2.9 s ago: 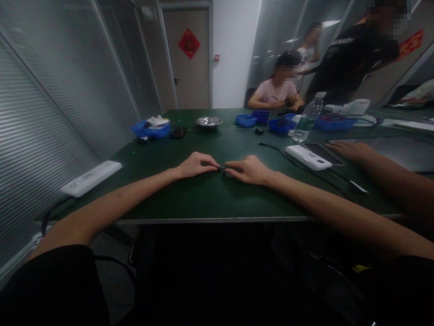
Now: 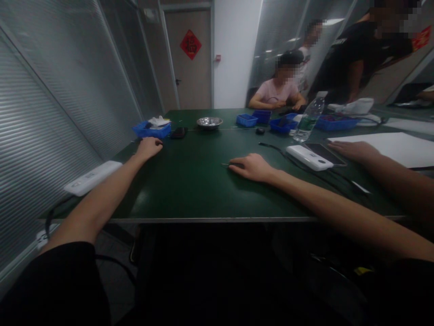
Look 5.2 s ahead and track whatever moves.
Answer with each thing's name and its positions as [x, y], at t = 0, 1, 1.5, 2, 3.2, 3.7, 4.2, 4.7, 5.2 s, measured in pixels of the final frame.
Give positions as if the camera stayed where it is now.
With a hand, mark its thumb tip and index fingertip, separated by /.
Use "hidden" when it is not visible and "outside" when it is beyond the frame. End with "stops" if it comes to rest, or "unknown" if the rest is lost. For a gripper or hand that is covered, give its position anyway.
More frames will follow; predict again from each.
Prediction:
left hand: [161, 147]/[163, 144] [159, 145]/[161, 143] [162, 146]/[160, 143] [165, 145]/[162, 143] [214, 169]/[218, 168] [215, 171]/[220, 168] stops

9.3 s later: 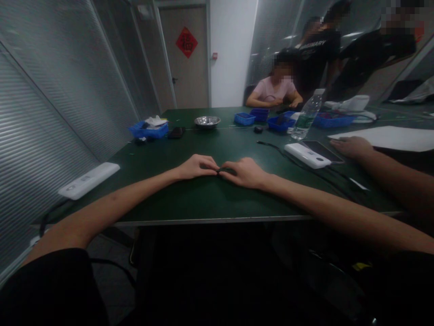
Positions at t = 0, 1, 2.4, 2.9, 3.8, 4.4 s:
left hand: [215, 175]/[220, 172] [215, 176]/[221, 174] [161, 146]/[162, 144] [208, 165]/[211, 162] [211, 170]/[215, 166] [211, 170]/[214, 167]

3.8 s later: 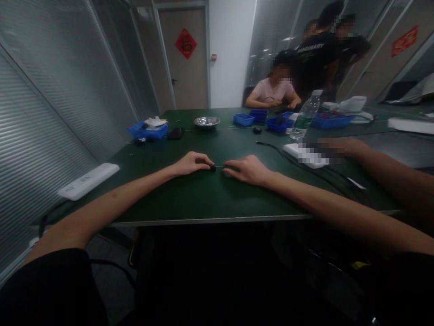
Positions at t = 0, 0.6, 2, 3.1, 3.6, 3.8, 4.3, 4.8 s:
small black part: hidden hidden hidden hidden hidden [161, 146] [162, 146] [214, 167]
left hand: [210, 170]/[214, 166] [210, 170]/[214, 167] [213, 174]/[219, 167] [160, 148]/[161, 145] [160, 146]/[162, 143] [161, 146]/[162, 143] [161, 147]/[162, 145] [211, 168]/[213, 164]

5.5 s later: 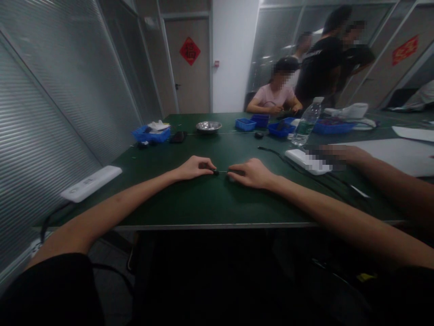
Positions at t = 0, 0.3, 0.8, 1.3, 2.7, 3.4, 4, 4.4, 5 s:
small black part: [216, 172] [216, 172] [217, 172] [217, 172] [215, 169] [161, 147] hidden hidden hidden
left hand: [213, 174]/[216, 170] [213, 174]/[216, 170] [213, 174]/[217, 169] [213, 174]/[218, 170] [212, 171]/[216, 169] [163, 150]/[163, 147] [164, 149]/[163, 149] [164, 148]/[162, 148] [175, 149]/[175, 149]

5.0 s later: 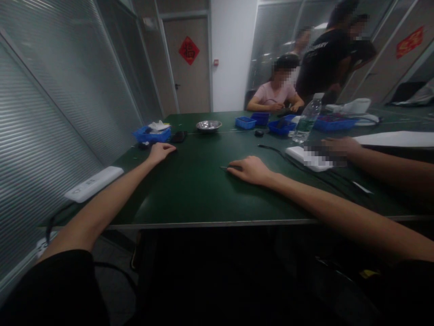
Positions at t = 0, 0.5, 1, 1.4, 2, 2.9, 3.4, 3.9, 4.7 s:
small black part: [175, 150] [214, 168] [215, 170] [217, 171] [201, 160] hidden hidden hidden hidden
small black part: hidden hidden hidden hidden hidden hidden [211, 164] [216, 169] [219, 172]
left hand: [175, 149]/[175, 149] [212, 170]/[216, 168] [212, 173]/[216, 170] [213, 174]/[218, 169] [199, 162]/[203, 159] [165, 151]/[166, 151] [208, 167]/[213, 164] [213, 171]/[218, 169] [216, 174]/[222, 171]

